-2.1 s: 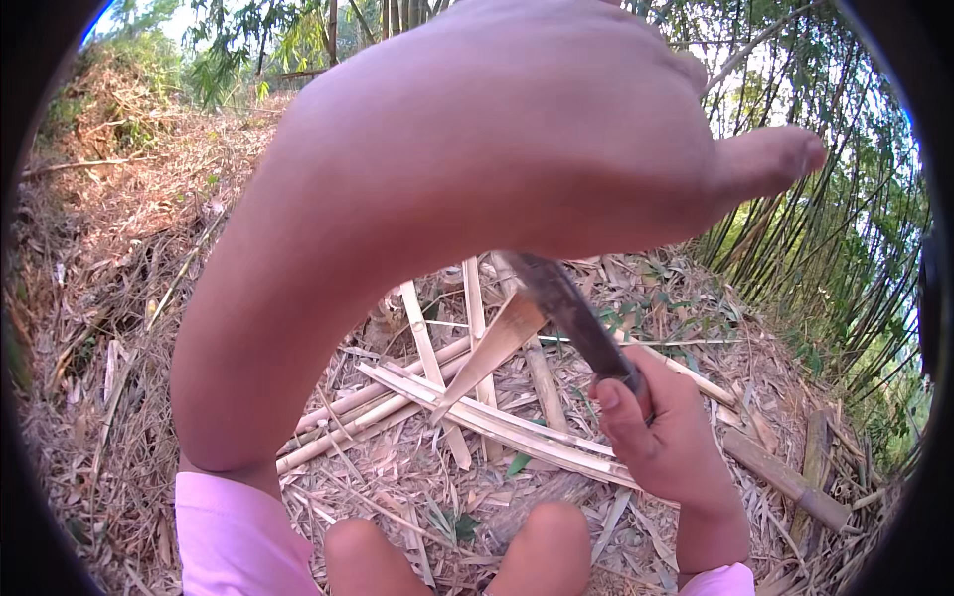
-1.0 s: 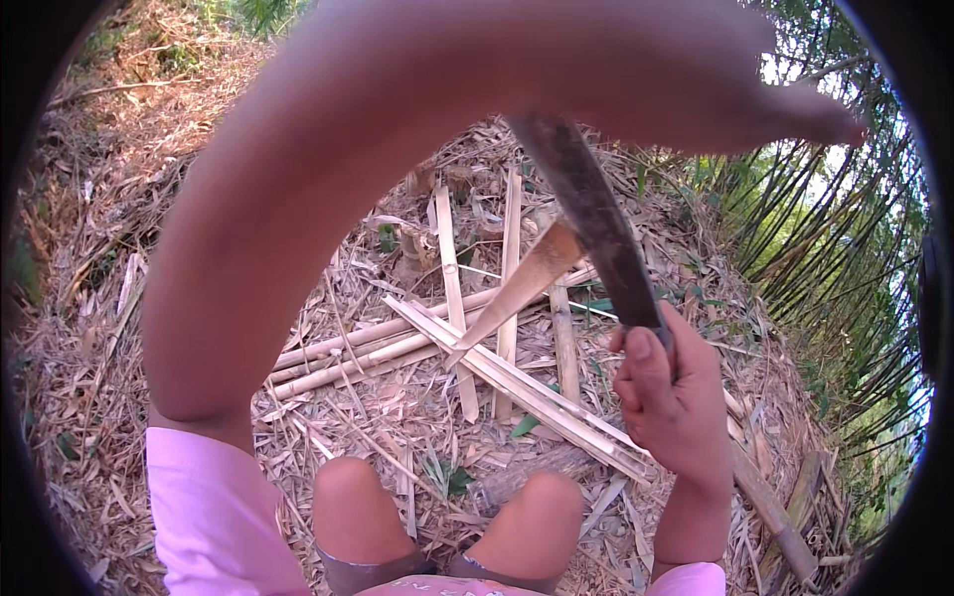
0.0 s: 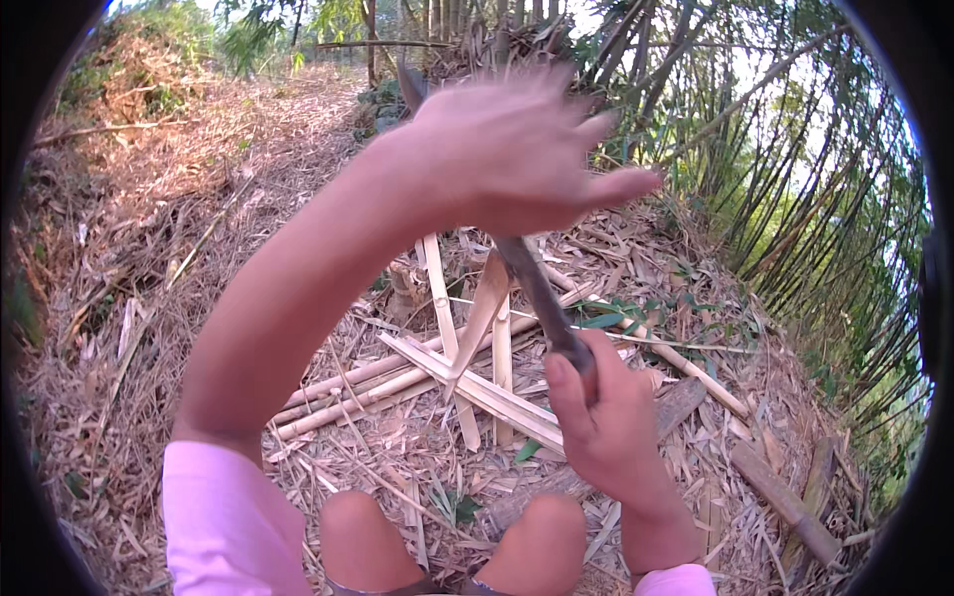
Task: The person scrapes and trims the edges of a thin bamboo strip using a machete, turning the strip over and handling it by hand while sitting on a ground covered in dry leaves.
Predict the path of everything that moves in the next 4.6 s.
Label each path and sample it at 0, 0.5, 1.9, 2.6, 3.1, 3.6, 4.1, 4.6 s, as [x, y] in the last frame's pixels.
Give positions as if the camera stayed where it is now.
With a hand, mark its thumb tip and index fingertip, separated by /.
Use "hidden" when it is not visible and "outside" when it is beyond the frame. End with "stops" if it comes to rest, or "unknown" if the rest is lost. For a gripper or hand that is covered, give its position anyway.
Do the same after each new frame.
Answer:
machete: [514, 253] [458, 233] [448, 237] [479, 222] [489, 209] [427, 265] [420, 259] [409, 250]
thin bamboo strip: [483, 305] [453, 302] [441, 310] [457, 303] [475, 295] [454, 280] [432, 265] [418, 327]
left hand: [599, 165]/[524, 164] [670, 109]/[611, 123] [605, 129]/[575, 95] [598, 122]/[566, 91] [642, 135]/[640, 54] [570, 132]/[544, 91] [551, 84]/[555, 43] [372, 296]/[441, 342]
right hand: [544, 362]/[560, 354] [518, 355]/[529, 362] [498, 361]/[518, 358] [518, 346]/[531, 353] [521, 353]/[535, 354] [472, 366]/[509, 337] [446, 364]/[475, 334] [465, 424]/[457, 411]

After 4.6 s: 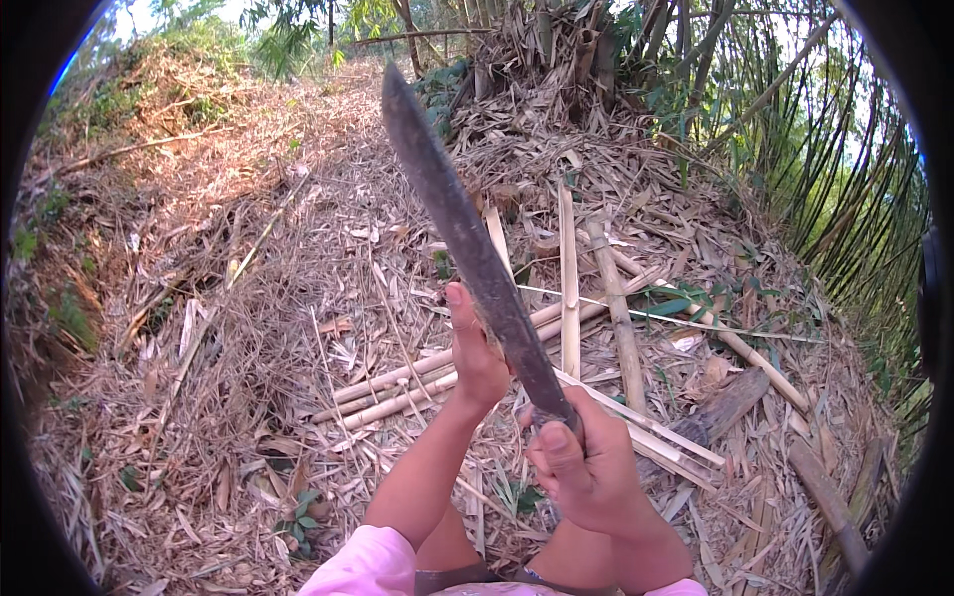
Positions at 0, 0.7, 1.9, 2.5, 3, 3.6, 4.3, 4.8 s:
machete: [474, 253] [611, 298] [597, 346] [592, 336] [476, 273] [677, 281] [514, 279] [479, 288]
thin bamboo strip: [486, 328] [282, 283] [424, 323] [457, 339] [491, 335] [581, 389] [519, 362] [510, 363]
left hand: [438, 299]/[510, 341] [45, 174]/[130, 242] [352, 310]/[427, 319] [435, 316]/[473, 328] [478, 307]/[505, 323] [567, 352]/[560, 359] [496, 331]/[520, 341] [488, 331]/[513, 343]
right hand: [533, 430]/[525, 413] [636, 437]/[592, 443] [616, 453]/[593, 459] [611, 456]/[591, 458] [536, 454]/[560, 416] [670, 460]/[649, 443] [545, 458]/[563, 430] [527, 459]/[552, 430]

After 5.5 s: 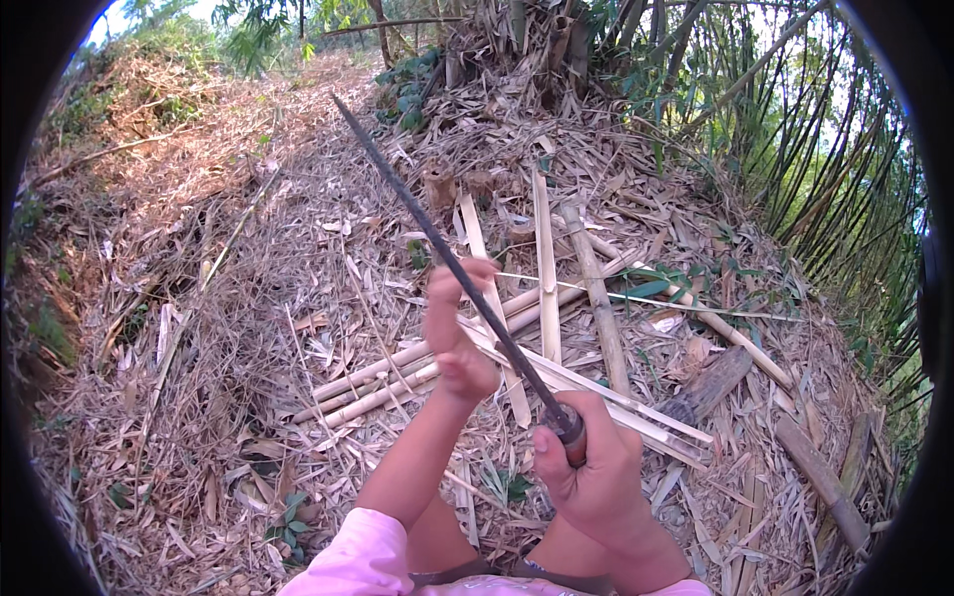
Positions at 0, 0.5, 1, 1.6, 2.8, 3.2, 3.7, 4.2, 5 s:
machete: [455, 268] [541, 355] [550, 362] [506, 309] [393, 323] [380, 355] [374, 337] [389, 320] [380, 311]
thin bamboo strip: [484, 343] hidden hidden [471, 306] [425, 329] [422, 343] [409, 340] stops
left hand: [438, 339]/[469, 292] [575, 210]/[566, 167] [661, 199]/[564, 170] [620, 169]/[561, 150] [459, 190]/[478, 156] [433, 213]/[438, 190] [407, 208]/[416, 188] [423, 210]/[426, 179] [256, 343]/[309, 320]
right hand: [530, 434]/[551, 411] [533, 420]/[558, 391] [526, 399]/[548, 371] [518, 390]/[541, 370] [449, 411]/[475, 395] [440, 429]/[466, 410] [430, 418]/[457, 409] [444, 391]/[468, 386] [424, 383]/[444, 386]

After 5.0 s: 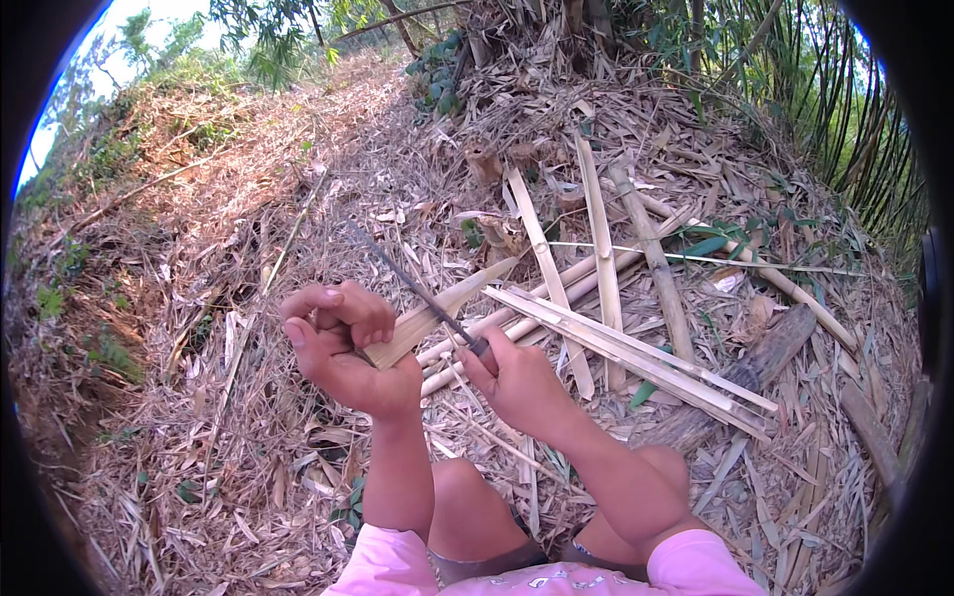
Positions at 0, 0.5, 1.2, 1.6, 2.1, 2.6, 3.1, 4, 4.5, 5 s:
machete: [417, 289] [395, 288] [423, 255] [460, 267] [479, 269] [421, 309] [437, 296] [456, 317] [416, 324] [492, 278]
thin bamboo strip: [429, 313] [429, 300] [407, 284] [412, 275] [415, 277] [381, 315] [363, 344] [373, 350] [381, 346] [392, 335]
left hand: [283, 327]/[330, 301] [275, 331]/[313, 308] [262, 291]/[293, 276] [263, 272]/[297, 261] [264, 281]/[298, 274] [234, 357]/[264, 345] [235, 402]/[250, 392] [232, 416]/[248, 411] [232, 416]/[248, 417] [228, 420]/[242, 421]
right hand: [465, 356]/[487, 358] [452, 370]/[478, 367] [466, 319]/[485, 336] [498, 309]/[517, 313] [511, 310]/[529, 313] [464, 334]/[486, 335] [476, 323]/[493, 326] [487, 328]/[503, 323] [457, 341]/[473, 341] [508, 295]/[518, 299]

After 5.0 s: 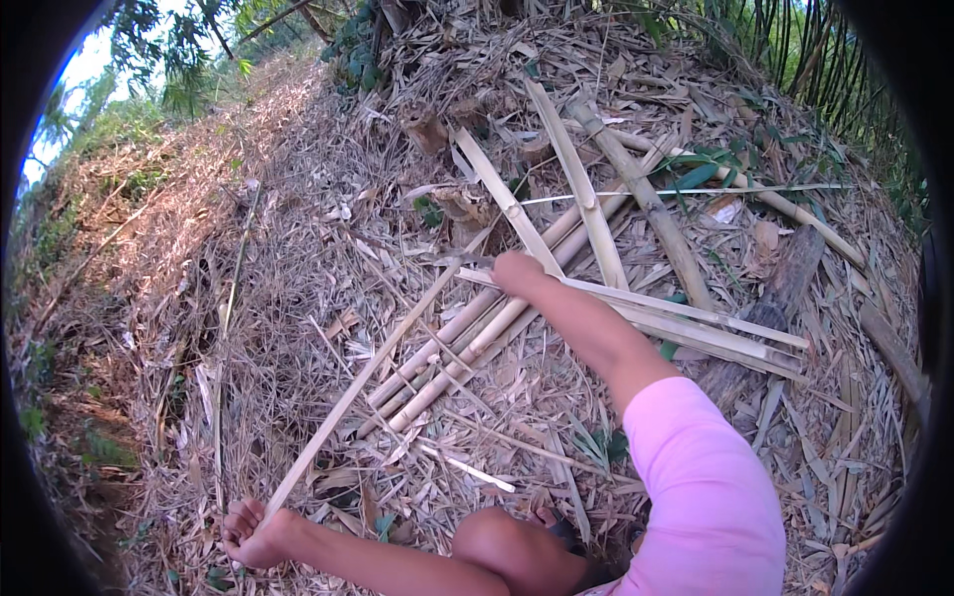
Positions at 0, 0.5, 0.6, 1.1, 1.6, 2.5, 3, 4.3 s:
machete: [465, 261] [482, 256] [466, 278] [508, 252] [478, 228] [450, 265] [627, 212] [564, 327]
thin bamboo strip: [365, 372] [372, 370] [360, 380] [384, 373] [377, 381] [402, 331] [361, 395] [308, 455]
left hand: [217, 534]/[230, 534] [220, 532]/[235, 535] [220, 541]/[236, 548] [223, 540]/[241, 544] outside [324, 590]/outside outside [179, 574]/[206, 557]
right hand: [489, 277]/[501, 278] [506, 268]/[514, 264] [493, 286]/[503, 278] [531, 266]/[543, 264] [518, 269]/[537, 269] [553, 265]/[570, 238] [631, 233]/[644, 247] [615, 396]/[631, 400]

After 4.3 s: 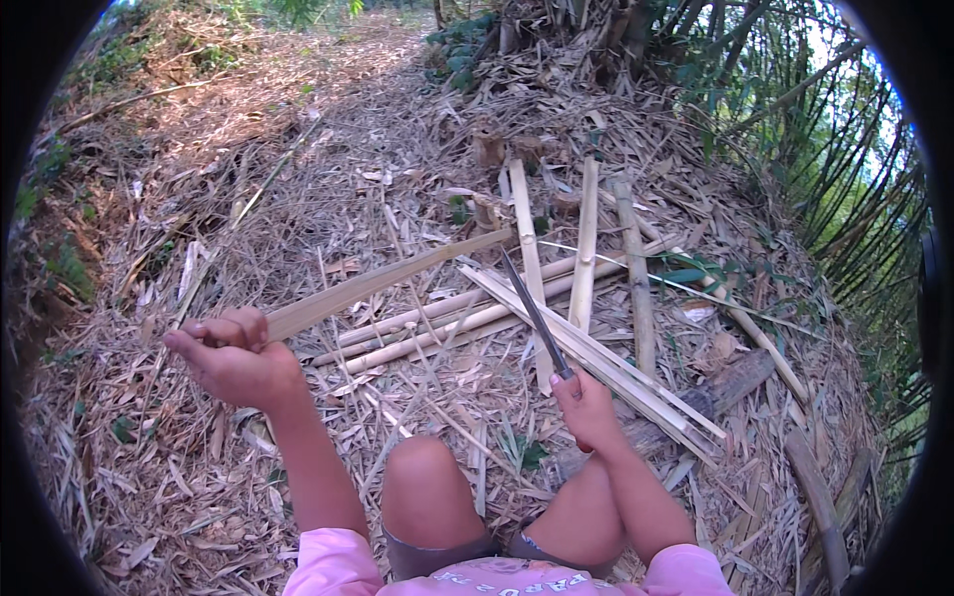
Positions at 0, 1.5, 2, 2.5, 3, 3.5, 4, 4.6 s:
machete: [535, 317] [464, 265] [467, 262] [456, 266] [510, 233] [597, 336] [601, 283] [631, 300]
thin bamboo strip: [350, 292] [518, 272] [517, 281] [519, 280] [533, 273] [550, 273] [567, 272] [591, 289]
left hand: [161, 342]/[204, 336] [403, 400]/[418, 250] [420, 330]/[440, 253] [431, 328]/[435, 257] [444, 202]/[394, 52] [739, 202]/[702, 140] [767, 191]/[724, 108] [786, 216]/[747, 133]
right hand: [553, 381]/[563, 394] [539, 436]/[563, 393] [547, 432]/[569, 398] [541, 430]/[568, 398] [561, 409]/[587, 385] [571, 381]/[596, 358] [593, 369]/[613, 352] [616, 365]/[623, 368]

